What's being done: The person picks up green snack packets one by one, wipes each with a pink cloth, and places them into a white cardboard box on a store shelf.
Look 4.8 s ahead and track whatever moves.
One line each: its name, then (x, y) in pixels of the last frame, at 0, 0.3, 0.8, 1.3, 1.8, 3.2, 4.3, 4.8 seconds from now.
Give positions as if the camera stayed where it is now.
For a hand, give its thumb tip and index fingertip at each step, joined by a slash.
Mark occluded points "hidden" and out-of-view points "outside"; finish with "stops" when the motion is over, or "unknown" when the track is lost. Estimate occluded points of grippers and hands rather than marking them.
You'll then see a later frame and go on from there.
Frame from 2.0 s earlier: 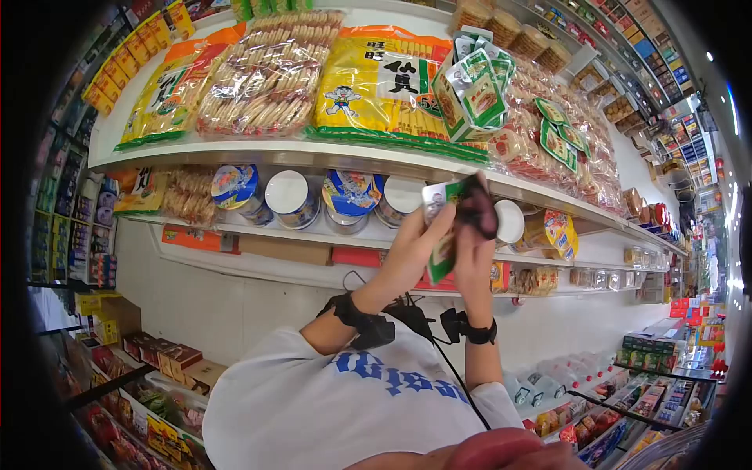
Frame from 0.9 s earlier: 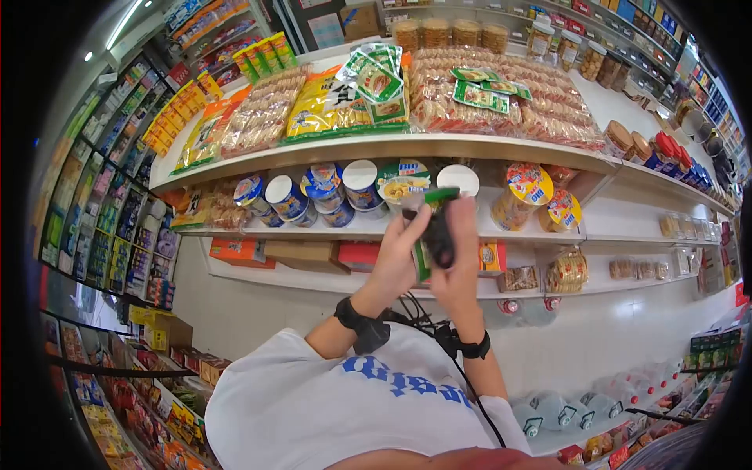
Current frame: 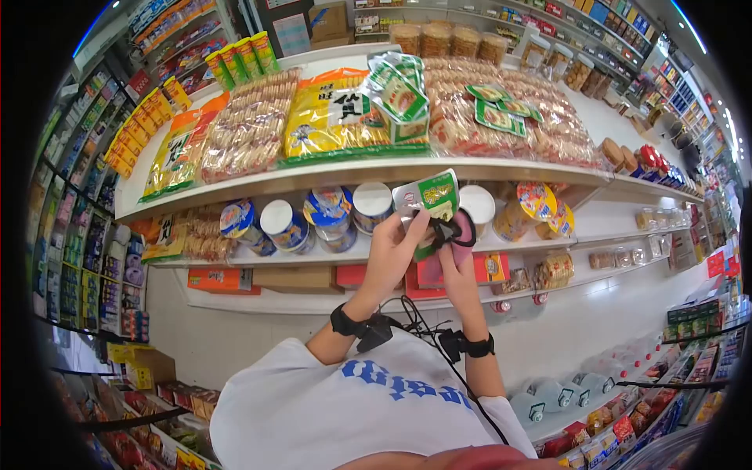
pink cloth with black trim: (456, 235) (413, 207) (429, 189) (466, 159) (486, 164) (449, 200) (540, 339) (505, 261)
green snack packet: (428, 206) (383, 206) (429, 187) (499, 119) stops
green snack packet: (398, 95) (398, 95) (398, 95) (396, 94) (409, 103) (434, 221) hidden (455, 247)
left hand: (425, 212)/(432, 214) (353, 192)/(362, 188) (354, 179)/(360, 169) (359, 103)/(352, 98) (370, 85)/(371, 83) (419, 211)/(428, 209) (519, 315)/(543, 296) (485, 249)/(505, 235)
right hand: (434, 250)/(438, 226) (397, 214)/(402, 199) (412, 194)/(426, 182) (468, 148)/(472, 143) (490, 157)/(498, 153) (446, 194)/(464, 167) (528, 343)/(561, 310) (489, 260)/(510, 234)

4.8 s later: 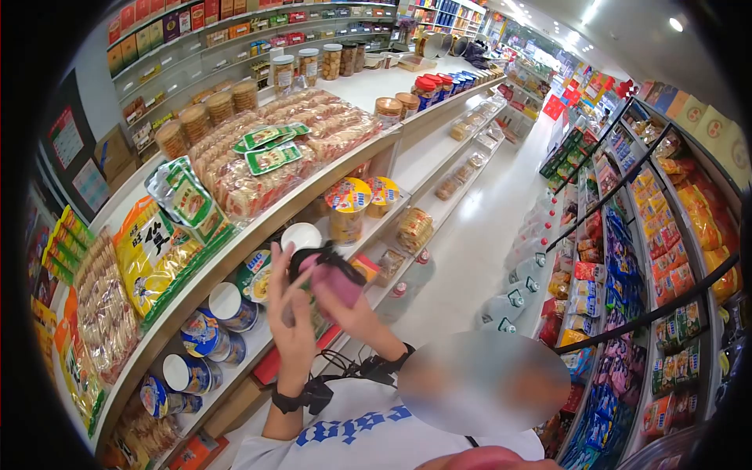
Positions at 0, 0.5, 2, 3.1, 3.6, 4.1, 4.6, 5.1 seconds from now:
pink cloth with black trim: (331, 276) (215, 306) (282, 191) (174, 291) (266, 267) (304, 252) (369, 258) (303, 263)
green snack packet: (301, 291) (222, 274) (253, 145) stops
green snack packet: (188, 197) (188, 197) (192, 199) hidden (260, 251) (277, 235) (314, 256) (278, 234)
left hand: (299, 286)/(309, 261) (208, 296)/(225, 285) (173, 186)/(174, 185) (173, 283)/(186, 269) (218, 274)/(188, 250) (267, 251)/(289, 229) (318, 236)/(316, 221) (263, 268)/(230, 245)
right hand: (318, 287)/(319, 253) (223, 316)/(202, 273) (286, 180)/(277, 187) (186, 283)/(163, 251) (245, 284)/(244, 268) (307, 275)/(294, 232) (360, 265)/(351, 249) (293, 277)/(285, 249)

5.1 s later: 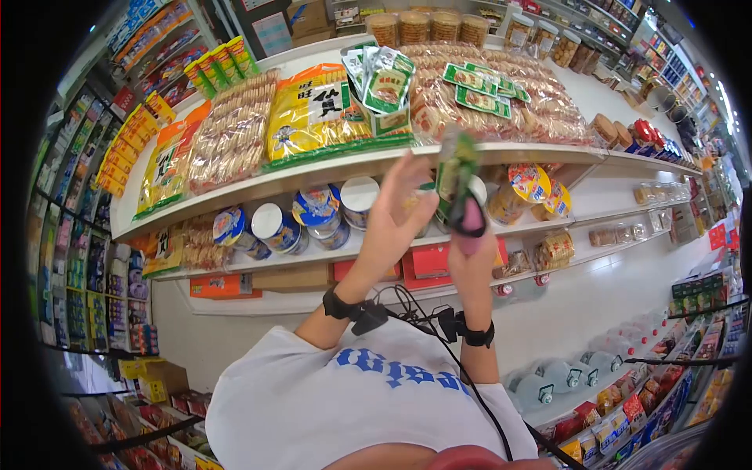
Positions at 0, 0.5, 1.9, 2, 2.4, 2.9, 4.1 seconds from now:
pink cloth with black trim: (469, 220) (392, 191) (419, 135) (408, 148) (372, 174) (335, 170) (541, 308)
green snack packet: (455, 174) (387, 186) (453, 88) stops
green snack packet: (388, 83) (388, 83) (385, 83) (406, 113) (338, 160) hidden (516, 269)
left hand: (436, 200)/(414, 155) (331, 168)/(349, 170) (358, 92)/(354, 88) (366, 114)/(361, 105) (317, 153)/(327, 142) (314, 177)/(344, 164) (532, 276)/(531, 234)
right hand: (451, 224)/(461, 195) (378, 193)/(388, 185) (432, 124)/(418, 123) (408, 129)/(405, 127) (359, 171)/(366, 160) (325, 188)/(337, 152) (527, 302)/(536, 285)

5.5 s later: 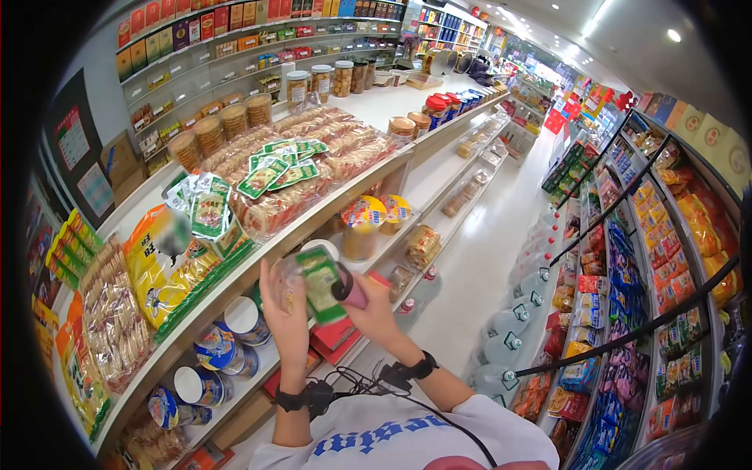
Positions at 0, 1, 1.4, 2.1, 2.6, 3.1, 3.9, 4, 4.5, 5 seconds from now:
pink cloth with black trim: (350, 289) (289, 274) (284, 216) (267, 237) (237, 296) (198, 304) (273, 296) (308, 309) (351, 292) (343, 305)
green snack packet: (318, 286) (284, 251) (282, 170) stops
green snack packet: (209, 210) (209, 210) (209, 210) (231, 212) (231, 302) (232, 307) (248, 288) (269, 284) (322, 297) (312, 279)
left hand: (293, 280)/(269, 259) (202, 310)/(215, 302) (189, 247)/(185, 243) (203, 233)/(197, 238) (188, 301)/(195, 289) (182, 330)/(195, 319) (189, 324)/(205, 296) (223, 309)/(230, 288) (323, 300)/(335, 274) (298, 289)/(285, 265)
right hand: (338, 301)/(340, 269) (271, 266)/(280, 262) (278, 198)/(276, 202) (275, 213)/(261, 221) (216, 291)/(221, 293) (190, 307)/(187, 295) (265, 294)/(251, 285) (292, 302)/(279, 295) (343, 304)/(336, 266) (324, 309)/(321, 304)

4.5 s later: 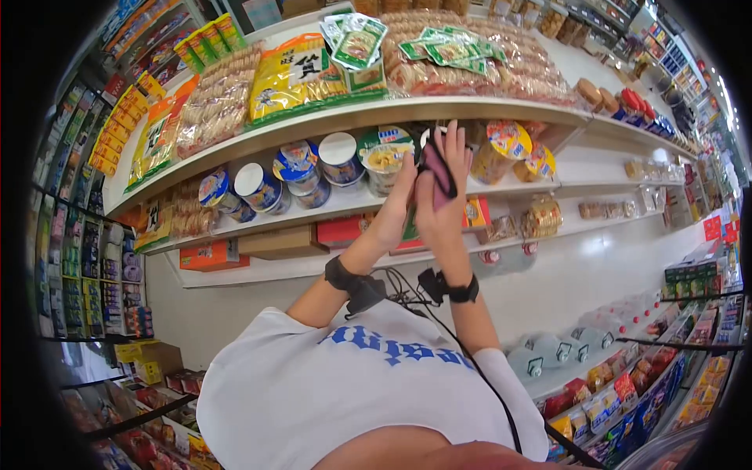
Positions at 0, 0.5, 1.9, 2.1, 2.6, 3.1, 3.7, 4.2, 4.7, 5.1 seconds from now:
pink cloth with black trim: (437, 170) (423, 182) (445, 108) (475, 115) (473, 132) (450, 124) (342, 99) (240, 133) (238, 162) (354, 133)
green snack packet: (417, 176) (419, 155) (432, 50) stops
green snack packet: (358, 43) (358, 43) (358, 43) (358, 43) (363, 41) (376, 39) (277, 113) (252, 118) (228, 123) (324, 106)
left hand: (403, 153)/(437, 147) (384, 125)/(391, 103) (378, 56)/(367, 42) (421, 43)/(417, 28) (361, 46)/(339, 37) (375, 42)/(367, 41) (265, 100)/(280, 93) (237, 128)/(268, 128) (207, 128)/(233, 117) (291, 93)/(297, 84)
right hand: (422, 175)/(440, 136) (403, 172)/(405, 167) (443, 91)/(440, 92) (475, 101)/(468, 102) (477, 118)/(471, 119) (459, 110)/(448, 113) (336, 94)/(334, 105) (231, 127)/(233, 121) (232, 166)/(230, 144) (342, 119)/(346, 109)

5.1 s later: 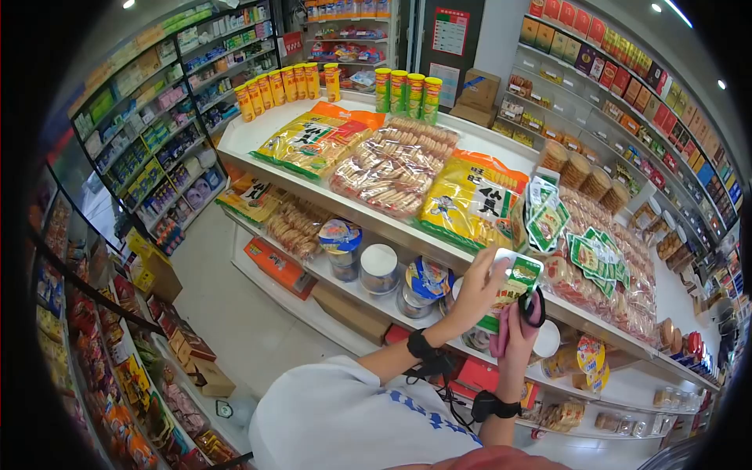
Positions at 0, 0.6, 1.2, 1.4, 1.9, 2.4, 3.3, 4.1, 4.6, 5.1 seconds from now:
pink cloth with black trim: (517, 321) (564, 357) (546, 366) (549, 356) (540, 352) (543, 319) (513, 345) (571, 317) (552, 297) (511, 309)
green snack packet: (511, 283) (516, 307) (521, 330) (514, 336) (538, 295) (523, 303) (496, 317) (586, 242) stops
green snack packet: (548, 222) (548, 222) (548, 222) (548, 222) (548, 222) (548, 222) (548, 222) (550, 223) (542, 277) (488, 269)
left hand: (503, 262)/(505, 249) (565, 332)/(564, 327) (526, 317)/(540, 318) (526, 315)/(538, 314) (549, 315)/(548, 314) (525, 323)/(524, 327) (496, 284)/(493, 292) (544, 229)/(538, 214) (555, 272)/(559, 254) (492, 259)/(496, 254)
right hand: (518, 307)/(520, 294) (569, 351)/(570, 327) (543, 366)/(560, 336) (557, 347)/(546, 334) (533, 361)/(557, 327) (529, 320)/(558, 298) (512, 322)/(518, 321) (578, 306)/(574, 305) (556, 287)/(553, 280) (512, 291)/(514, 291)

